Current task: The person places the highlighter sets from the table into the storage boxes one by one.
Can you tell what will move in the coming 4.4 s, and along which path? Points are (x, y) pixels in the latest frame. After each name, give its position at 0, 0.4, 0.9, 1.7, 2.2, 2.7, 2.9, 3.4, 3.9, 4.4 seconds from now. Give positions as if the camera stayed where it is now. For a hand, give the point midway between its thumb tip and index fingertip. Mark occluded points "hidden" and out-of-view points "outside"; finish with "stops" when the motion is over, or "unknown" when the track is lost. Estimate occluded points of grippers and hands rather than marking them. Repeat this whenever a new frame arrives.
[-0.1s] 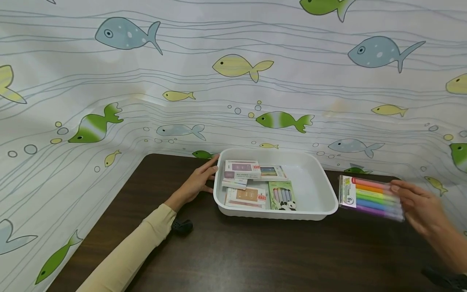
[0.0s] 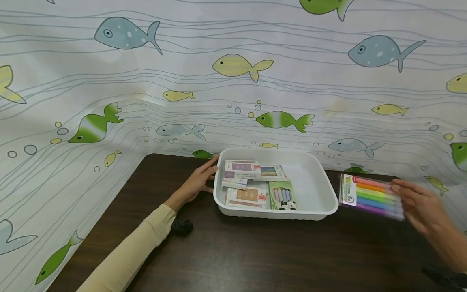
clear pack of rainbow highlighters: (371, 197) (363, 190) (354, 181) (317, 181) (304, 186) (298, 192) (297, 192) (296, 193) (294, 198) (294, 198)

